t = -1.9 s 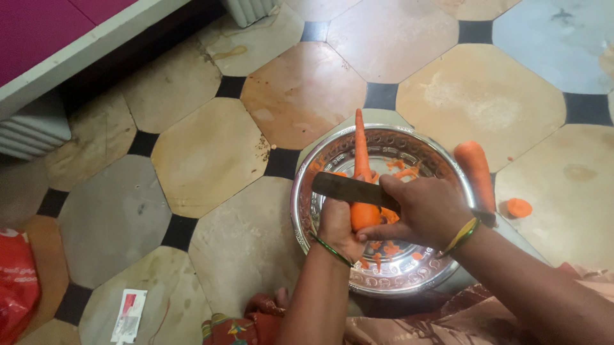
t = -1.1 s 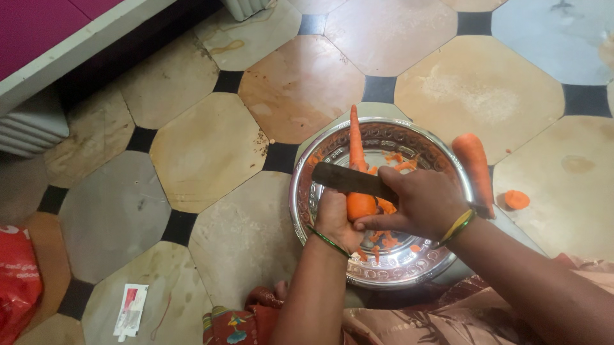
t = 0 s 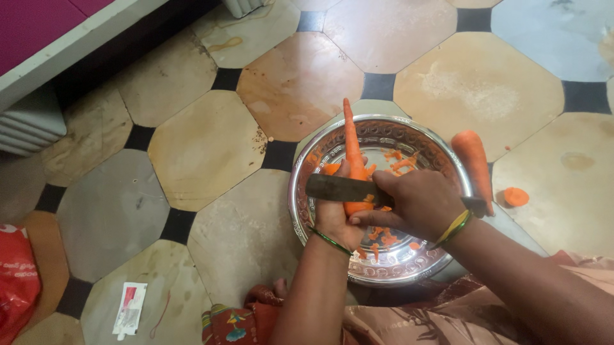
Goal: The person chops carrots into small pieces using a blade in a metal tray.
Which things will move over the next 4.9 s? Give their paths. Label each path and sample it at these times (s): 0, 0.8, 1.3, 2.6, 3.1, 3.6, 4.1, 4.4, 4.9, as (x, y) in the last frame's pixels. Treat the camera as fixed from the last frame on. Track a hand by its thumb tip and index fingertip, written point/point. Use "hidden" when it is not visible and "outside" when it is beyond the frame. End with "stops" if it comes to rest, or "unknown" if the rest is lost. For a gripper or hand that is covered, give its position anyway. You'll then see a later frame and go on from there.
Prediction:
long peeled carrot: (355, 163) (350, 158) (354, 158) (340, 173) (344, 169) (358, 174) (353, 185) (342, 171) (347, 177)
dark metal knife blade: (384, 195) (382, 182) (379, 189) (378, 189) (378, 194) (378, 206) (381, 212) (411, 159) (428, 158)
left hand: (340, 161)/(364, 160) (341, 164)/(361, 154) (339, 162)/(365, 155) (334, 165)/(352, 160) (345, 169)/(362, 169) (358, 178)/(374, 179) (350, 173)/(369, 180) (333, 166)/(349, 164) (339, 172)/(350, 164)
right hand: (357, 222)/(384, 195) (354, 220)/(388, 190) (356, 217)/(389, 199) (354, 225)/(386, 194) (354, 227)/(375, 196) (351, 239)/(380, 209) (366, 231)/(378, 211) (399, 181)/(412, 161) (396, 183)/(424, 153)

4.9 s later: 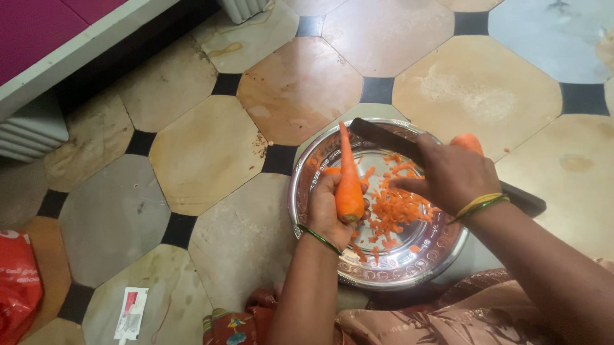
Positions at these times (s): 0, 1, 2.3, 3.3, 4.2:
long peeled carrot: (348, 177) (376, 176) (379, 174) (345, 209) (359, 222)
dark metal knife blade: (429, 158) (394, 191) (417, 193) (426, 182) (398, 167)
left hand: (340, 172)/(351, 164) (362, 178)/(367, 181) (368, 177)/(341, 157) (318, 159)/(350, 177) (345, 164)/(375, 177)
right hand: (397, 183)/(425, 153) (387, 204)/(393, 189) (379, 186)/(389, 198) (416, 148)/(409, 160) (386, 161)/(392, 165)

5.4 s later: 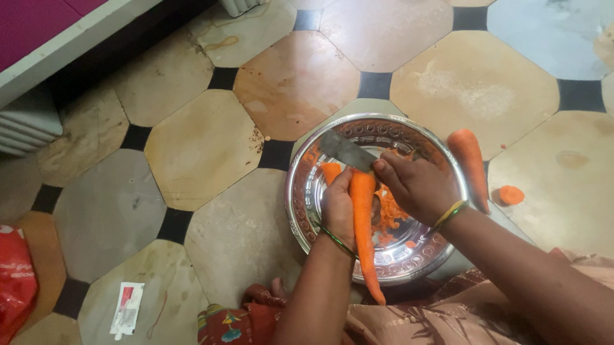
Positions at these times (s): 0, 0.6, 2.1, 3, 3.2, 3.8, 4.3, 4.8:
long peeled carrot: (363, 227) (362, 228) (357, 216) (357, 215) (357, 217) (348, 212) (351, 210) (355, 211)
dark metal knife blade: (387, 172) (381, 180) (374, 190) (372, 190) (373, 191) (376, 205) (393, 165) (384, 173)
left hand: (348, 166)/(372, 178) (345, 166)/(366, 169) (338, 160)/(361, 168) (337, 159)/(359, 164) (346, 159)/(358, 165) (338, 167)/(347, 158) (338, 161)/(362, 160) (340, 162)/(364, 167)
right hand: (379, 163)/(381, 173) (373, 174)/(370, 183) (367, 184)/(360, 189) (365, 183)/(359, 190) (365, 184)/(357, 191) (369, 200)/(365, 196) (386, 159)/(394, 174) (379, 169)/(384, 180)

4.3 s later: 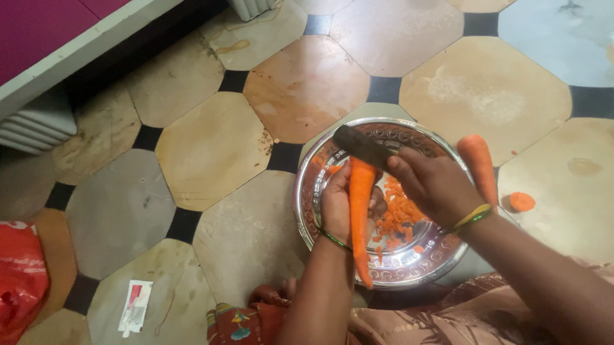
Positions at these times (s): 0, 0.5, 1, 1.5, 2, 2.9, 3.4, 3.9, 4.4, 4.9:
long peeled carrot: (359, 211) (363, 213) (363, 212) (359, 208) (365, 212) (362, 212) (349, 204) (349, 206) (367, 217) (369, 222)
dark metal knife blade: (403, 167) (394, 175) (388, 189) (382, 222) (386, 191) (380, 206) (412, 177) (437, 156) (407, 165) (404, 169)
left hand: (347, 161)/(371, 162) (349, 163)/(373, 169) (351, 161)/(372, 165) (341, 161)/(365, 159) (344, 160)/(366, 164) (344, 163)/(362, 159) (331, 156)/(350, 156) (334, 162)/(356, 162) (357, 170)/(381, 170) (358, 166)/(379, 171)
right hand: (396, 161)/(404, 175) (389, 170)/(393, 181) (373, 186)/(368, 194) (373, 224)/(384, 223) (379, 181)/(380, 195) (367, 215)/(372, 211) (380, 190)/(400, 177) (409, 165)/(434, 166) (400, 160)/(405, 164) (400, 162)/(396, 171)

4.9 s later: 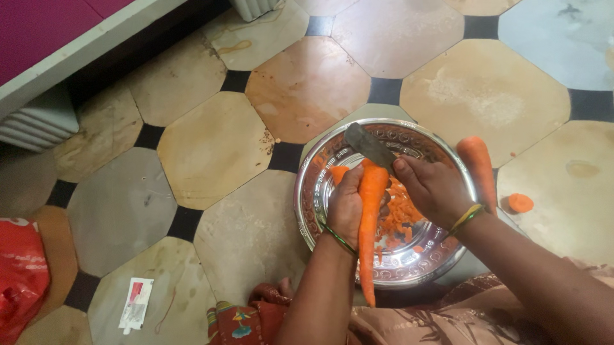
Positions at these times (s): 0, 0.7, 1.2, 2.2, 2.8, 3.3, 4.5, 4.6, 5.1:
long peeled carrot: (368, 222) (371, 220) (372, 216) (358, 215) (362, 219) (361, 217) (367, 217) (370, 221) (346, 202)
dark metal knife blade: (403, 170) (410, 157) (394, 187) (416, 162) (417, 168) (419, 170) (406, 165) (404, 163) (414, 165)
left hand: (357, 167)/(378, 172) (361, 162)/(382, 169) (353, 163)/(373, 165) (345, 160)/(368, 162) (369, 168)/(390, 177) (350, 162)/(383, 169) (349, 170)/(372, 168) (355, 169)/(380, 170) (327, 165)/(345, 157)
right hand: (399, 162)/(396, 171) (403, 152)/(406, 164) (387, 177)/(378, 194) (405, 159)/(407, 172) (388, 214)/(417, 171) (386, 201)/(412, 168) (397, 159)/(405, 166) (395, 159)/(404, 166) (394, 168)/(404, 173)

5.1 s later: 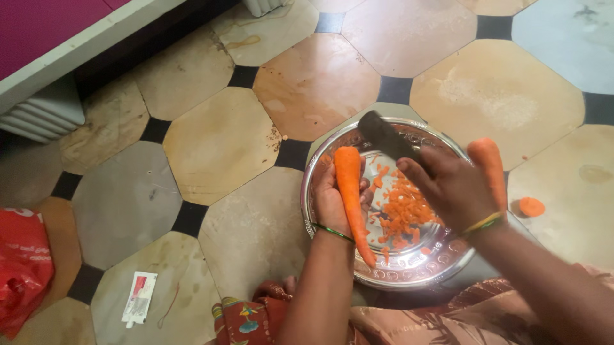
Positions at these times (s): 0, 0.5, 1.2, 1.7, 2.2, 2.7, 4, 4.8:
long peeled carrot: (352, 201) (360, 210) (360, 209) (369, 209) (366, 205) (371, 209) stops
dark metal knife blade: (422, 165) (401, 174) (385, 200) (399, 180) (387, 202) (402, 180) (401, 178) (397, 193)
left hand: (333, 163)/(351, 156) (344, 162)/(368, 157) (340, 164)/(365, 157) (360, 155)/(388, 152) (343, 161)/(364, 153) (350, 160)/(376, 158) (354, 162)/(372, 156) (350, 158)/(373, 150)
right hand: (402, 168)/(412, 173) (391, 169)/(397, 173) (377, 197)/(379, 208) (394, 175)/(385, 166) (382, 194)/(384, 213) (390, 174)/(399, 184) (389, 177)/(398, 186) (384, 198)/(391, 191)

